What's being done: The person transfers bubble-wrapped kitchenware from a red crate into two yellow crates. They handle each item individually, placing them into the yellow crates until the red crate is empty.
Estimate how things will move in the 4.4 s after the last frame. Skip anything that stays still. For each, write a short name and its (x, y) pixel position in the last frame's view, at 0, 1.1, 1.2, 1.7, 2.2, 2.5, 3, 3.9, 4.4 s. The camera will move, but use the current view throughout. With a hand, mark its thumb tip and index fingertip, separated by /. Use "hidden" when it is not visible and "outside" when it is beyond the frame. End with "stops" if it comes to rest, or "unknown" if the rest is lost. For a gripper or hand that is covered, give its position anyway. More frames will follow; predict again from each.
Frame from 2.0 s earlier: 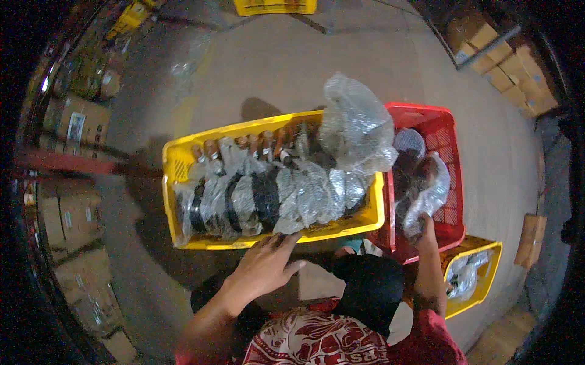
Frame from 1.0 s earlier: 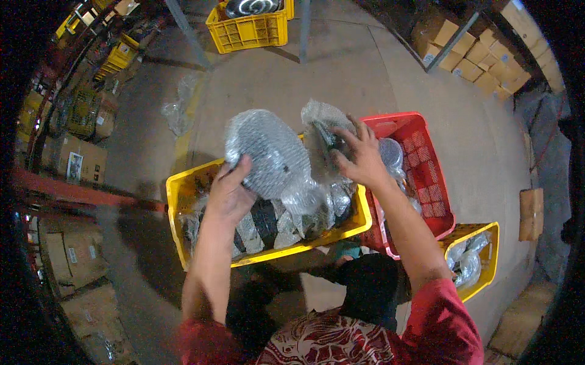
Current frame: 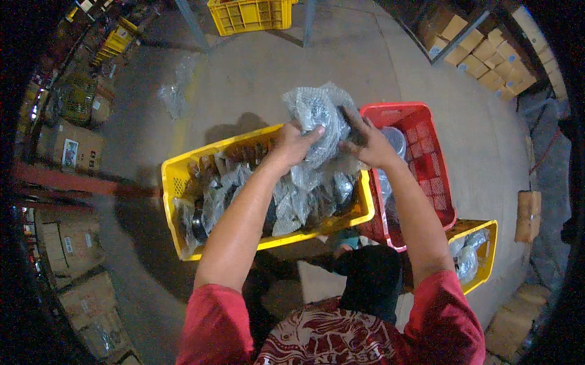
bubble-wrapped pan with red patch: hidden hidden hidden (383, 222) (431, 171) (383, 175) (184, 213) (299, 141) (304, 129)
left hand: (323, 134)/(317, 130) (285, 244)/(278, 222) (301, 272)/(295, 245) (298, 272)/(297, 243) (310, 262)/(301, 232) (294, 218)/(306, 176) (135, 221)/(148, 199) (298, 125)/(310, 125) (310, 114)/(313, 115)
right hand: (344, 144)/(347, 108) (397, 218)/(403, 216) (384, 218)/(390, 217) (368, 209)/(371, 211) (417, 213)/(415, 216) (399, 219)/(408, 200) (301, 154)/(297, 111) (325, 130)/(324, 108) (323, 126)/(322, 107)

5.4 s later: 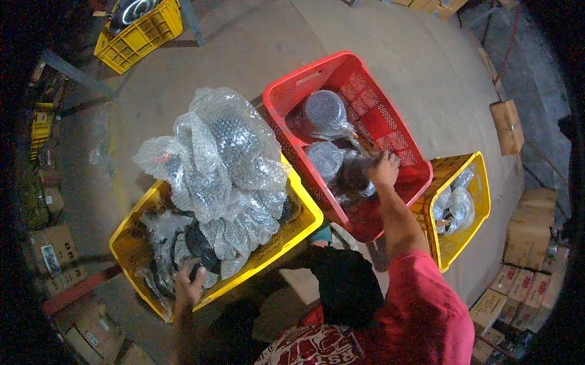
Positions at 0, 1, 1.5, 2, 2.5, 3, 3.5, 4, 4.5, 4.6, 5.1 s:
bubble-wrapped saucepan with wooden handle: (324, 111) (342, 103) (365, 28) (133, 276) (132, 256) (123, 276) (124, 305) (112, 298) (156, 197) (166, 184) (209, 172)
left hand: (204, 270)/(199, 261) (248, 307)/(234, 286) (244, 294)/(221, 263) (192, 313)/(178, 302) (234, 312)/(223, 307) (209, 304)/(183, 291) (171, 326)/(164, 297) (174, 281)/(156, 264) (198, 191)/(189, 188) (204, 187)/(193, 181) (228, 200)/(215, 187)
right hand: (375, 162)/(386, 151) (361, 156)/(365, 153) (386, 185)/(389, 159) (225, 306)/(212, 284) (209, 295)/(200, 277) (213, 284)/(209, 274) (222, 299)/(208, 285) (239, 263)/(225, 247) (251, 215)/(240, 205) (250, 216)/(240, 207) (232, 226)/(223, 221)

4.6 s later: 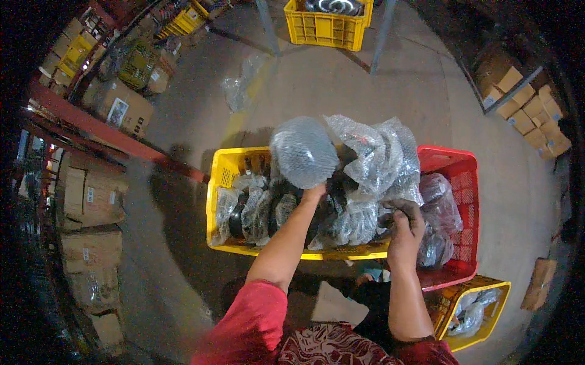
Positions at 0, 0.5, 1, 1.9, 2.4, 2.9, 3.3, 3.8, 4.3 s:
bubble-wrapped saucepan with wooden handle: (303, 152) (344, 170) (345, 156) (348, 158) (351, 165) (351, 161) (346, 162) stops
left hand: (330, 177)/(324, 167) (341, 199)/(336, 183) (347, 163)/(339, 154) (349, 163)/(338, 159) (358, 157)/(346, 147) (358, 156)/(342, 145) (306, 230)/(304, 218) (320, 260)/(319, 247) (320, 265)/(318, 248)
right hand: (398, 212)/(393, 203) (386, 210)/(380, 204) (394, 207)/(388, 200) (393, 202)/(390, 194) (387, 156)/(403, 140) (389, 156)/(405, 142) (435, 249)/(445, 251) (391, 252)/(396, 252) (404, 237)/(404, 240)

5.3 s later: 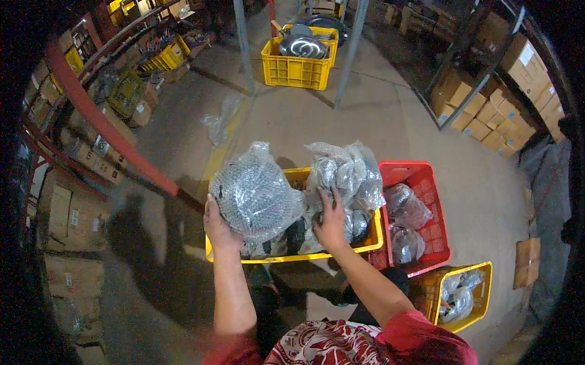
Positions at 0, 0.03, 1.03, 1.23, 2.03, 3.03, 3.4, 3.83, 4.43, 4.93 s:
bubble-wrapped round pan: (254, 196) (251, 196) (296, 179) (306, 180) stops
bubble-wrapped pan with orange handle: (408, 245) (408, 245) (408, 245) (408, 245) (408, 245) (408, 245) (408, 245) (407, 244) (409, 246) (453, 235)
left hand: (211, 196)/(226, 186) (209, 196)/(223, 187) (280, 176)/(278, 183) (294, 178)/(293, 185) (301, 170)/(291, 174) (300, 258)/(294, 245) (304, 261)/(295, 248) (292, 268)/(286, 253) (301, 256)/(291, 244) (322, 255)/(320, 232)
right hand: (311, 219)/(320, 197) (305, 222)/(314, 196) (370, 184)/(372, 176) (372, 171)/(374, 170) (379, 193)/(384, 189) (392, 256)/(392, 245) (382, 253)/(388, 242) (401, 258)/(398, 245) (418, 252)/(421, 243) (465, 242)/(464, 230)

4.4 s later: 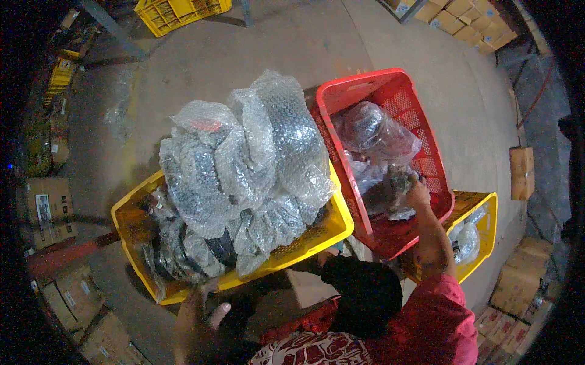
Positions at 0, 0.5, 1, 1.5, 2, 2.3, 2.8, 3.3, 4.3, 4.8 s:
bubble-wrapped pan with orange handle: (395, 192) (468, 226) outside (205, 333) (212, 350) (203, 256) (130, 291) (167, 213) (184, 195) (171, 195)
left hand: (230, 309)/(213, 287) (251, 318)/(232, 290) (172, 284)/(126, 270) (167, 281)/(132, 265) (145, 288)/(141, 268) (166, 304)/(135, 282) (131, 339)/(123, 311) (146, 251)/(149, 229) (177, 192)/(185, 185) (198, 302)/(191, 287)
right hand: (407, 191)/(409, 177) (484, 223)/(482, 200) (289, 331)/(235, 324) (214, 293)/(219, 222) (188, 284)/(170, 226) (145, 116)/(178, 52) (161, 191)/(161, 202) (216, 188)/(206, 187) (319, 179)/(327, 167) (368, 190)/(383, 181)

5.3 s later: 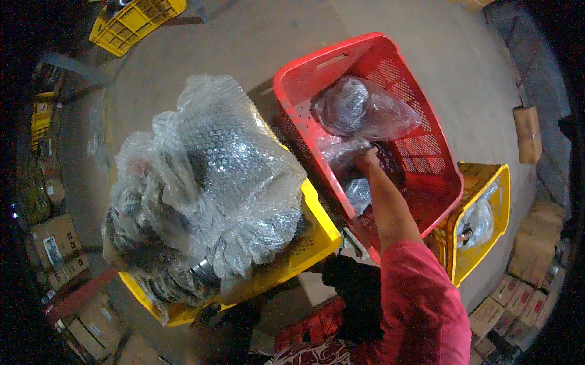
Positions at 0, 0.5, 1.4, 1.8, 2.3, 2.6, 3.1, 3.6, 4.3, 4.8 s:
bubble-wrapped dark pan with wooden handle: (355, 178) (368, 181) hidden outside outside outside outside outside (109, 280) (160, 273)
left hand: (231, 323)/(218, 303) (228, 338)/(207, 316) outside (180, 350)/(161, 335) (221, 350)/(190, 321) (245, 354)/(187, 325) (187, 348)/(142, 301) (113, 294)/(109, 274) (129, 224)/(140, 206) (162, 211)/(166, 202)
right hand: (357, 162)/(357, 155) (382, 163)/(385, 166) (285, 339)/(263, 319) (227, 335)/(202, 316) (237, 346)/(213, 330) (214, 332)/(197, 306) (201, 323)/(169, 295) (297, 319)/(302, 273) (64, 290)/(59, 255) (132, 236)/(129, 214)

